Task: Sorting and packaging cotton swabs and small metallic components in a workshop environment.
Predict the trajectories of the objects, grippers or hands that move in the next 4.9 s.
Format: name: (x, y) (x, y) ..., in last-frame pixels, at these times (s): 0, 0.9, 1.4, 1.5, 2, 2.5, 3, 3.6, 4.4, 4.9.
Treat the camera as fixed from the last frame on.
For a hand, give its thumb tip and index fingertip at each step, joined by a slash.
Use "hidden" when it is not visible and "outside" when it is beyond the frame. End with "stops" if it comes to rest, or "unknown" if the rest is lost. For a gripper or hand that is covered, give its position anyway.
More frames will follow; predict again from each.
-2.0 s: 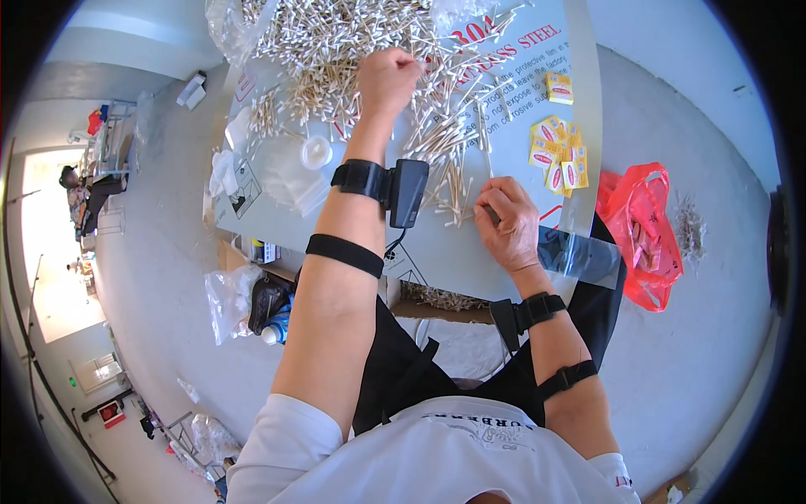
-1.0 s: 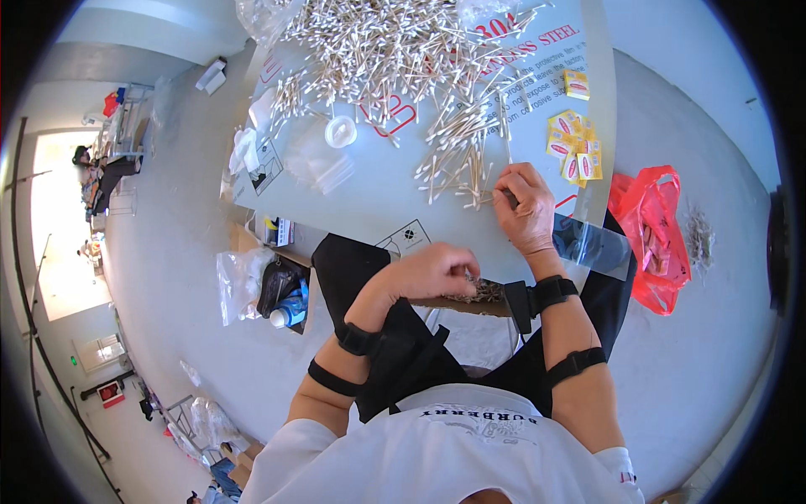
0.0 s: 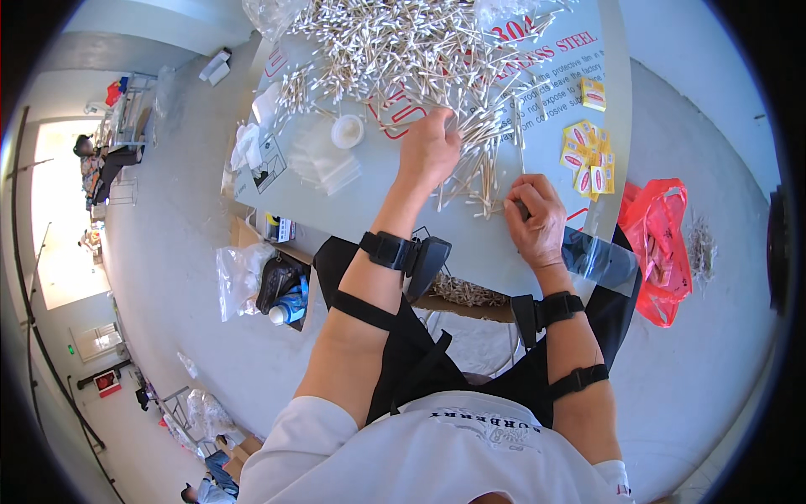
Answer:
bunch of cotton swabs: hidden hidden hidden hidden hidden hidden hidden (487, 209) (508, 223) (504, 223)
left hand: (456, 132)/(448, 118) (448, 155)/(452, 137) (455, 194)/(444, 165) (447, 170)/(431, 143) (447, 208)/(443, 186) (480, 218)/(493, 205) (460, 211)/(467, 189) (452, 164)/(463, 148) (500, 255)/(504, 207) unknown
right hand: (513, 203)/(518, 202) (510, 203)/(513, 202) (513, 212)/(515, 185) (508, 209)/(508, 179) (515, 218)/(524, 197) (525, 227)/(532, 214) (508, 263)/(517, 254) (507, 219)/(510, 208) (522, 272)/(526, 269) (514, 225)/(521, 220)

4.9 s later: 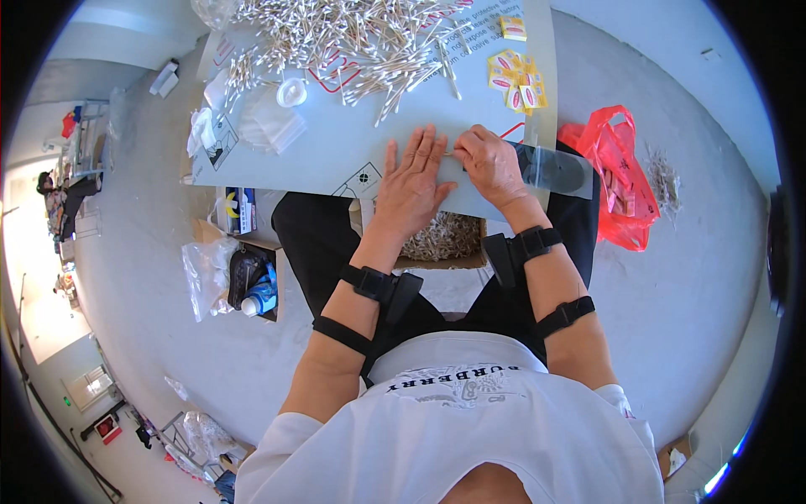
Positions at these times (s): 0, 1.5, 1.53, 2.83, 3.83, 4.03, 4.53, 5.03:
bunch of cotton swabs: (448, 154) (440, 138) (439, 138) (443, 148) (444, 152) (444, 150) (441, 141) (436, 142)
right hand: (459, 155)/(464, 148) (461, 143)/(468, 141) (461, 142)/(468, 141) (461, 163)/(468, 144) (461, 163)/(467, 145) (460, 163)/(467, 146) (459, 160)/(469, 129) (452, 156)/(458, 129)

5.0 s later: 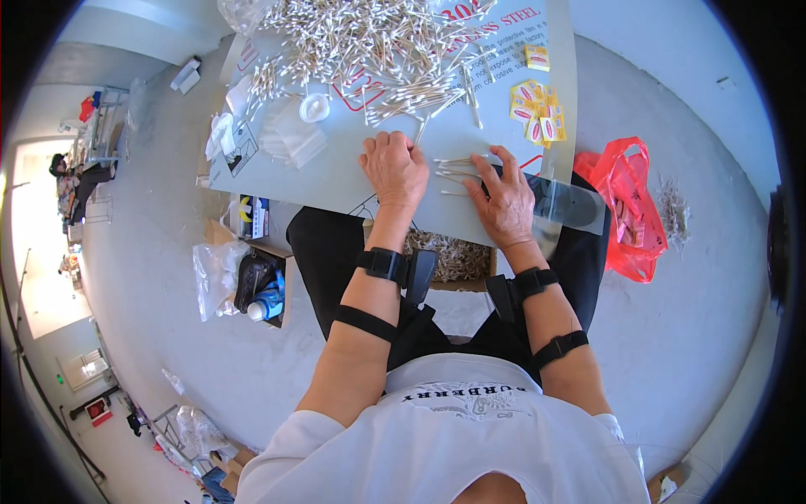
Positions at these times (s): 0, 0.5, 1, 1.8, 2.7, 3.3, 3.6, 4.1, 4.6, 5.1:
bunch of cotton swabs: (457, 169) (468, 167) (465, 167) (477, 169) (467, 172) (463, 171) (463, 174) stops
left hand: (418, 152)/(409, 150) (442, 149)/(439, 142) (437, 127)/(431, 126) (484, 118)/(463, 118) (448, 152)/(450, 149) (438, 140)/(455, 124) (450, 128)/(463, 119) (453, 132)/(461, 124) (438, 144)/(439, 127) (423, 171)/(432, 158)
right hand: (471, 184)/(479, 157) (478, 186)/(486, 163) (480, 184)/(490, 165) (482, 180)/(492, 163) (492, 179)/(499, 164) (485, 170)/(487, 148) (484, 172)/(482, 155) (488, 173)/(485, 161) (505, 171)/(506, 152) (492, 182)/(496, 164)

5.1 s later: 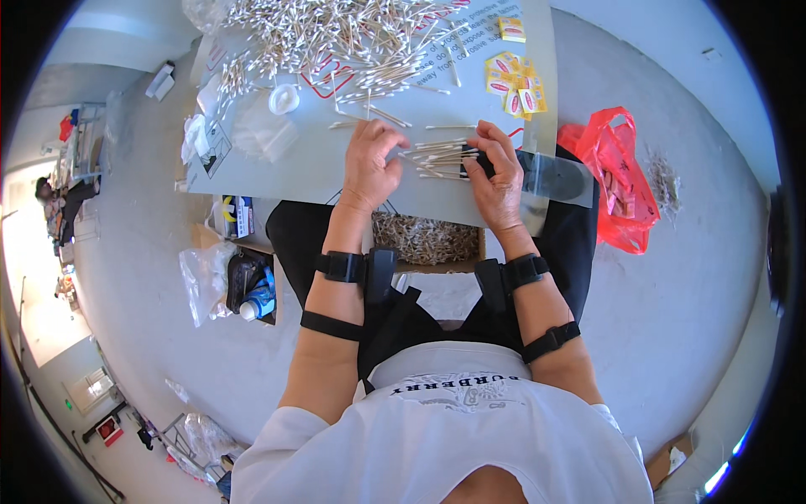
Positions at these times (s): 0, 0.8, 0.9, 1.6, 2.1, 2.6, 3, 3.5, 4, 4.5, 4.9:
bunch of cotton swabs: (440, 159) (439, 156) (440, 155) (465, 145) (456, 141) (459, 150) (460, 148) (471, 152) (470, 153) (463, 157) (467, 159)
left hand: (396, 154)/(403, 140) (374, 97)/(372, 89) (389, 98)/(384, 87) (474, 168)/(455, 119) (456, 143)/(430, 103) (438, 122)/(432, 102) (438, 145)/(440, 125) (486, 180)/(465, 119) (451, 121)/(438, 94) (427, 115)/(438, 101) (431, 118)/(438, 105)
right hand: (469, 160)/(471, 141) (468, 158)/(468, 138) (480, 147)/(483, 127) (507, 126)/(497, 110) (512, 131)/(500, 113) (496, 124)/(487, 108) (501, 122)/(488, 107) (511, 131)/(496, 114) (507, 142)/(499, 124) (506, 135)/(495, 121) (512, 136)/(502, 121)

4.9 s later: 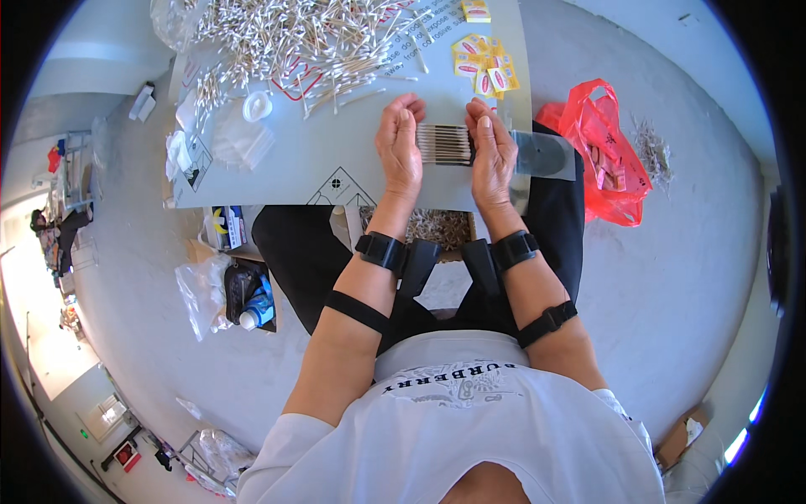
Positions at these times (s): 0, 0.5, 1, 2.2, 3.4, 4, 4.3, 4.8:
left hand: (403, 107)/(410, 94) (464, 182)/(447, 122) unknown
right hand: (488, 116)/(476, 103) (473, 158)/(473, 135) (475, 159)/(475, 153) (473, 154)/(473, 142) (472, 155)/(473, 140) (469, 164)/(471, 137) (468, 164)/(468, 131) (494, 151)/(502, 142)

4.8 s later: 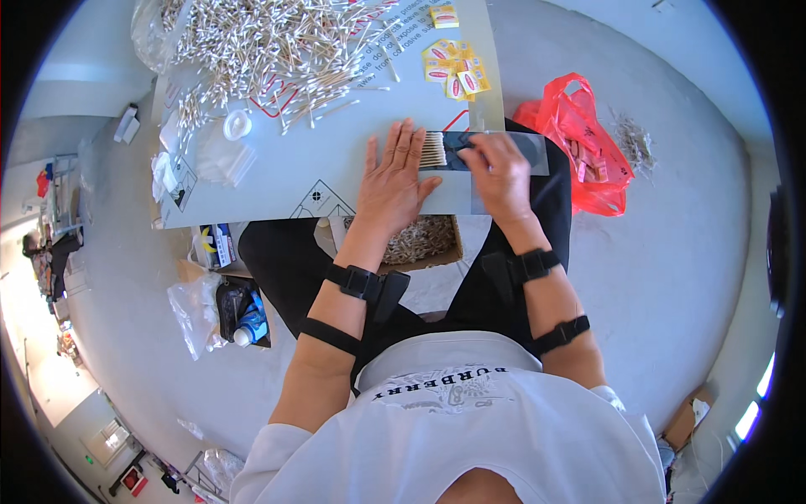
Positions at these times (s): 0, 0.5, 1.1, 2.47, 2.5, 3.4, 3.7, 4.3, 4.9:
bunch of cotton swabs: (429, 149) (455, 146) (476, 151) (494, 153) (494, 152) (482, 154) stops
yellow paper label: (467, 82) (467, 82) (467, 82) (467, 82) (467, 82) (463, 84) (455, 145) (485, 153) (481, 151)
left hand: (435, 178)/(420, 129) (470, 176)/(443, 126) (494, 185)/(469, 134) (490, 136)/(472, 99) (490, 136)/(472, 99) (450, 85)/(440, 83) (445, 139)/(437, 131) (470, 144)/(463, 128) (455, 143)/(457, 125)
right hand: (470, 153)/(478, 144) (485, 161)/(489, 160) (489, 155)/(494, 156) (505, 137)/(501, 144) stops

